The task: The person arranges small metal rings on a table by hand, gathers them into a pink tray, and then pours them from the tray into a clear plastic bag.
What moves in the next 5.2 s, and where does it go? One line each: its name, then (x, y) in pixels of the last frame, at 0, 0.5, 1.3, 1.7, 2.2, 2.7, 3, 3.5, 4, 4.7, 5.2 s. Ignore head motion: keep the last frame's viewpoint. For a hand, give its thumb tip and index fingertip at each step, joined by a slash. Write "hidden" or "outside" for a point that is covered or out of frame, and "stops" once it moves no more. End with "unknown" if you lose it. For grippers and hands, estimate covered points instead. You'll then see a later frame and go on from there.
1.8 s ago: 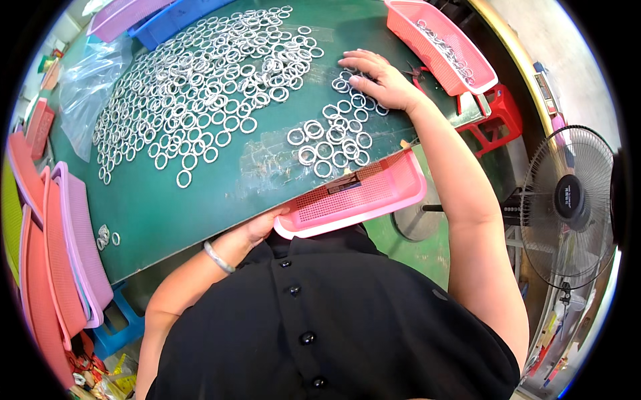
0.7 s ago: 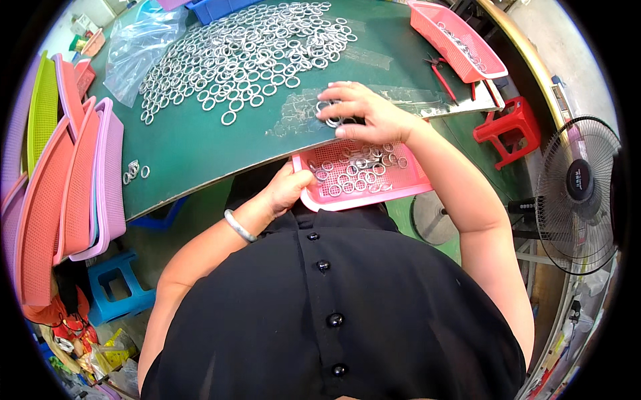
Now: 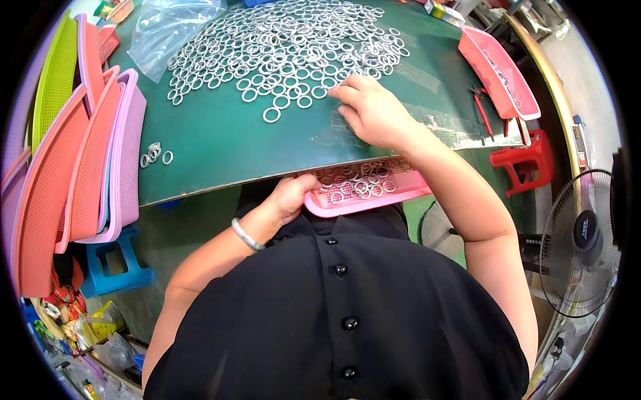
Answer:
pink perforated plastic tray: (369, 185) (356, 191) (356, 190) (354, 191) (349, 191) (344, 191) stops
second bunch of silver metal rings: (343, 90) (338, 143) (335, 144) (335, 144) (335, 144) (311, 141) (299, 146) (299, 146) (299, 146) (284, 151) (324, 164)
left hand: (317, 187)/(328, 172) (305, 190)/(317, 175) (305, 191)/(319, 171) (304, 192)/(317, 171) (300, 193)/(312, 174) (295, 196)/(307, 177) (295, 195)/(309, 176) (295, 195)/(309, 181) (296, 193)/(308, 175) stops
right hand: (343, 110)/(332, 92) (342, 150)/(338, 139) (309, 110)/(301, 95) (298, 131)/(288, 113) (290, 113)/(286, 93) (304, 128)/(304, 119) (297, 118)/(294, 105) (259, 115)/(260, 103) (267, 105)/(260, 93) (293, 152)/(278, 130) (331, 163)/(316, 129)

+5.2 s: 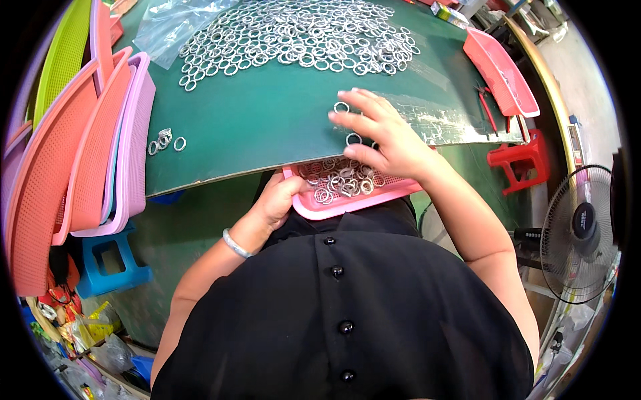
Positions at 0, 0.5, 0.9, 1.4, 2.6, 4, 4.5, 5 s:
pink perforated plastic tray: (356, 184) (365, 182) (364, 181) (369, 185) stops
third bunch of silver metal rings: hidden hidden (351, 88) (350, 111) (351, 116) stops
right hand: (350, 153)/(337, 119) (374, 103)/(366, 91) (371, 104)/(352, 86) (368, 129)/(353, 106) (351, 81)/(346, 68) (358, 101)/(348, 91) (334, 66)/(318, 52) (351, 70)/(332, 64)

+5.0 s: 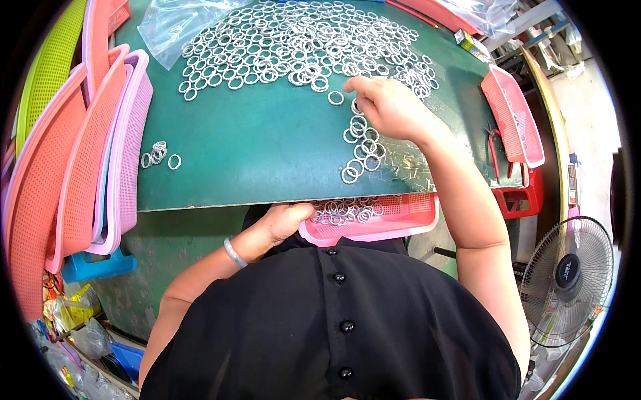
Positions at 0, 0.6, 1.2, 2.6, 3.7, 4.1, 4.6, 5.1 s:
third bunch of silver metal rings: (362, 149) (362, 149) (361, 151) (361, 148) (349, 168) (355, 181) hidden hidden
right hand: (367, 100)/(348, 88) (348, 88)/(329, 90) (359, 127)/(350, 128) (330, 103)/(326, 90) (341, 178)/(328, 148) (363, 175)/(361, 136) (397, 95)/(408, 70) (346, 110)/(333, 84)

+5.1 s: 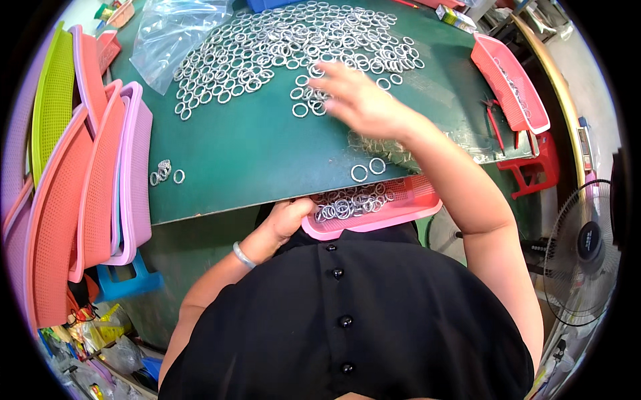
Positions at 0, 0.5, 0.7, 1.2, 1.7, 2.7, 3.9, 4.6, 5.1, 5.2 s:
fourth bunch of silver metal rings: hidden (384, 97) (381, 123) (382, 126) (382, 126) (382, 126) (382, 126) (375, 149) (363, 139) (363, 139)
right hand: (330, 105)/(313, 82) (391, 111)/(385, 92) (383, 132)/(381, 122) (392, 109)/(369, 91) (390, 116)/(381, 108) (343, 104)/(338, 87) (330, 100)/(326, 84) (362, 130)/(358, 121) (329, 113)/(333, 101) (340, 118)/(342, 105)

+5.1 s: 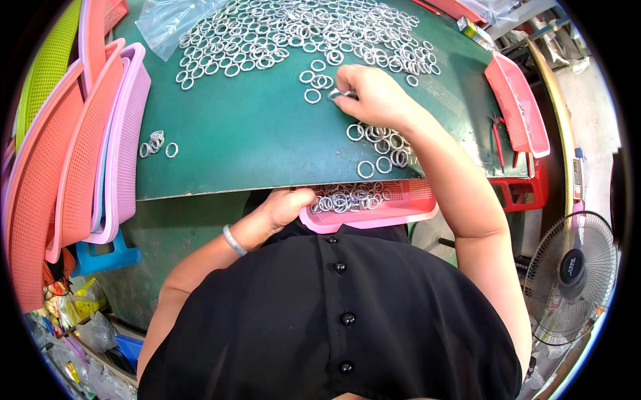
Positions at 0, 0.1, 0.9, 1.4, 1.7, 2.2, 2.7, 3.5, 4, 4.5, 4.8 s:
fourth bunch of silver metal rings: (381, 146) (381, 146) (381, 146) (381, 146) (381, 146) (381, 146) (381, 146) (359, 146) (374, 166) hidden hidden
fifth bunch of silver metal rings: hidden hidden hidden hidden hidden hidden hidden hidden hidden (418, 61) (397, 55)
right hand: (341, 103)/(347, 92) (351, 110)/(355, 97) (320, 121)/(315, 101) (336, 64)/(341, 51) (337, 68)/(340, 53) (341, 93)/(341, 77) (333, 85)/(321, 74) (325, 150)/(309, 121) (368, 146)/(368, 109) (369, 155)/(360, 126) (381, 63)/(388, 40)

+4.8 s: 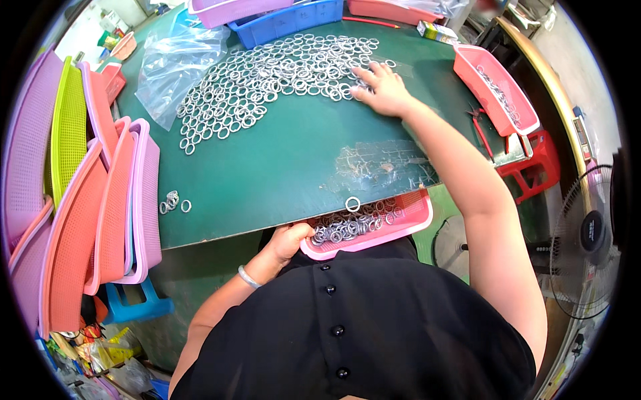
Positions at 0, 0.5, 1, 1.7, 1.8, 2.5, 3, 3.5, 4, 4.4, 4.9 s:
fifth bunch of silver metal rings: (363, 82) (305, 134) stops
right hand: (351, 94)/(354, 70) (329, 131)/(306, 107) (346, 145)/(340, 128) (335, 142)/(326, 131) (338, 141)/(331, 132) (327, 152)/(329, 136) (335, 152)/(336, 146) (336, 185)/(333, 170) (320, 167)/(324, 154) (319, 171)/(318, 156) (332, 179)/(328, 166)

